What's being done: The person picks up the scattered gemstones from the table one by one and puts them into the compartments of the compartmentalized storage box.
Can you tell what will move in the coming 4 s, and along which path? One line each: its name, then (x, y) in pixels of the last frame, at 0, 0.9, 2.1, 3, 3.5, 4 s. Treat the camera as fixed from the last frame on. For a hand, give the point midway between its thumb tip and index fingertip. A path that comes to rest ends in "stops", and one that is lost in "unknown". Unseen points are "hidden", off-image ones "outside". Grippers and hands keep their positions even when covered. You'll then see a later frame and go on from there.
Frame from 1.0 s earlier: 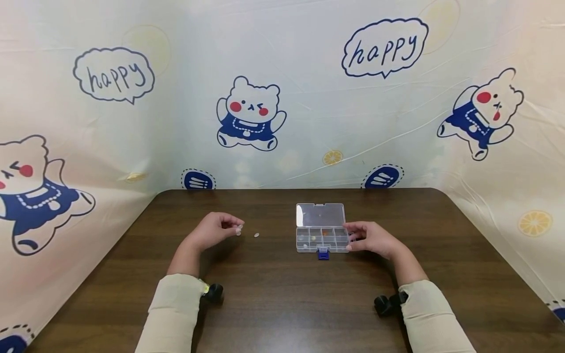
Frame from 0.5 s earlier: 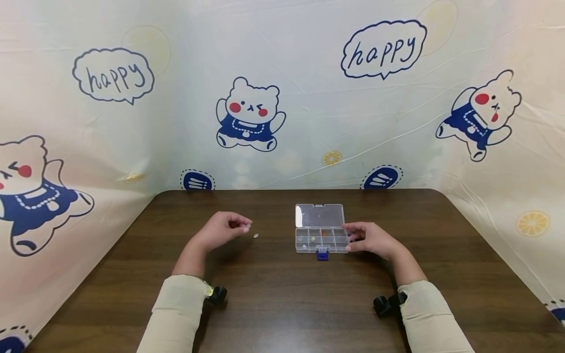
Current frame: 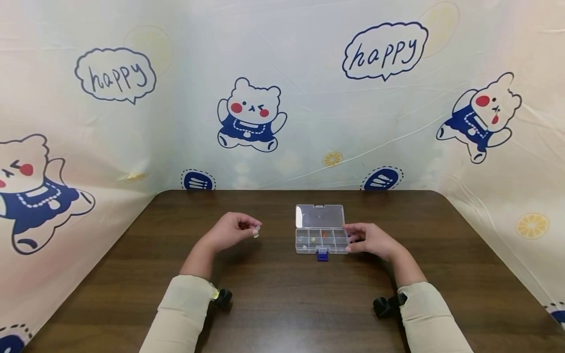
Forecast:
pale translucent gemstone: (257, 229) (271, 231) (288, 236) (297, 231) (303, 229) (309, 227)
left hand: (249, 230) (265, 232) (281, 238) (291, 232) (297, 231) (304, 229)

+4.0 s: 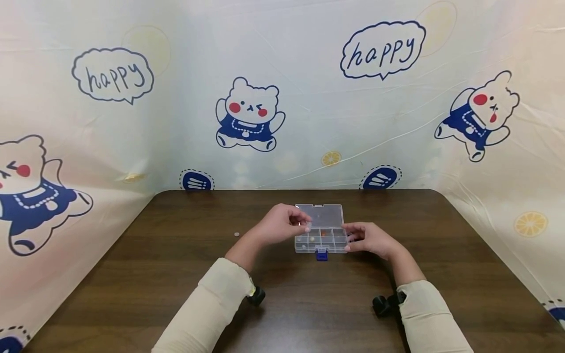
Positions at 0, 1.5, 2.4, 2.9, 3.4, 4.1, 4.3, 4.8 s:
pale translucent gemstone: (308, 227) (327, 233) (329, 240) (330, 245) stops
left hand: (303, 228) (321, 235) (323, 241) (321, 239) (318, 238) (312, 238) (310, 238) (305, 237)

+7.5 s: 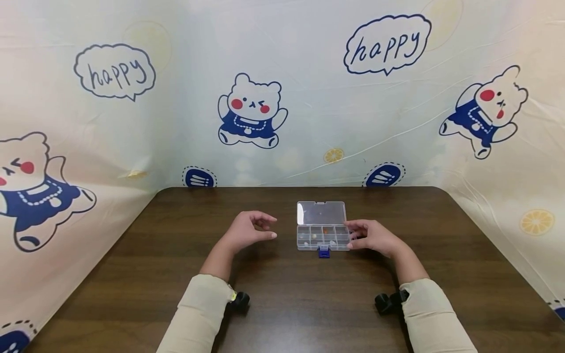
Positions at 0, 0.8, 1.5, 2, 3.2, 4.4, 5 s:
small oval pale gemstone: (257, 232) (257, 232) (258, 236) (258, 237) (266, 231) (279, 226) (288, 228)
left hand: (267, 229) (254, 236) (250, 239) (250, 240) (257, 234) (271, 228) (280, 230)

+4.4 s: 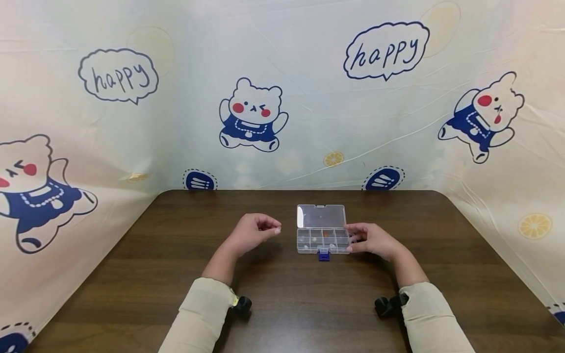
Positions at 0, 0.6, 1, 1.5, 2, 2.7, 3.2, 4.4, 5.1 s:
small oval pale gemstone: (280, 228) (289, 231) (295, 234) (302, 237) (313, 232) (323, 229) (330, 227) (341, 230) (340, 234)
left hand: (272, 230) (280, 233) (287, 236) (295, 239) (307, 235) (317, 230) (324, 228) (333, 232) (327, 231)

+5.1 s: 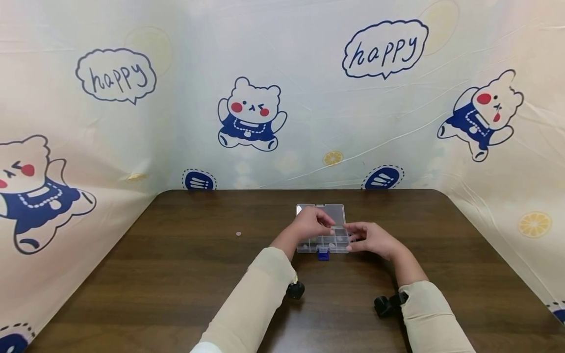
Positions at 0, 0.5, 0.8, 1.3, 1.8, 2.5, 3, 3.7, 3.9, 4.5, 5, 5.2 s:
left hand: (326, 230) (321, 230) (316, 229) (308, 229) (302, 229) (291, 229) (285, 230) (273, 229) (269, 228) (255, 230) (244, 229) (240, 228)

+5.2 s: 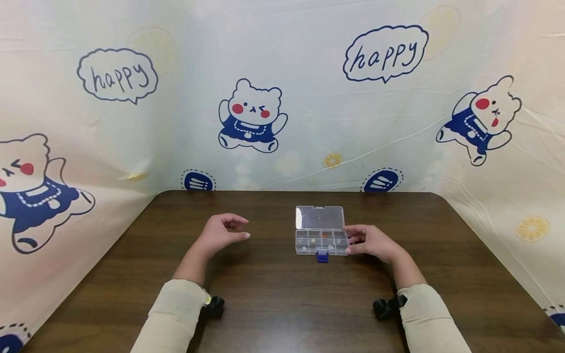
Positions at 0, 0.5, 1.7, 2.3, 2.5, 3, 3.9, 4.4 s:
small round pale gemstone: hidden hidden (237, 235) (237, 236) (238, 236) (243, 234) (258, 233) (270, 233)
left hand: (240, 229) (230, 231) (229, 238) (228, 237) (228, 237) (234, 235) (249, 235) (261, 235)

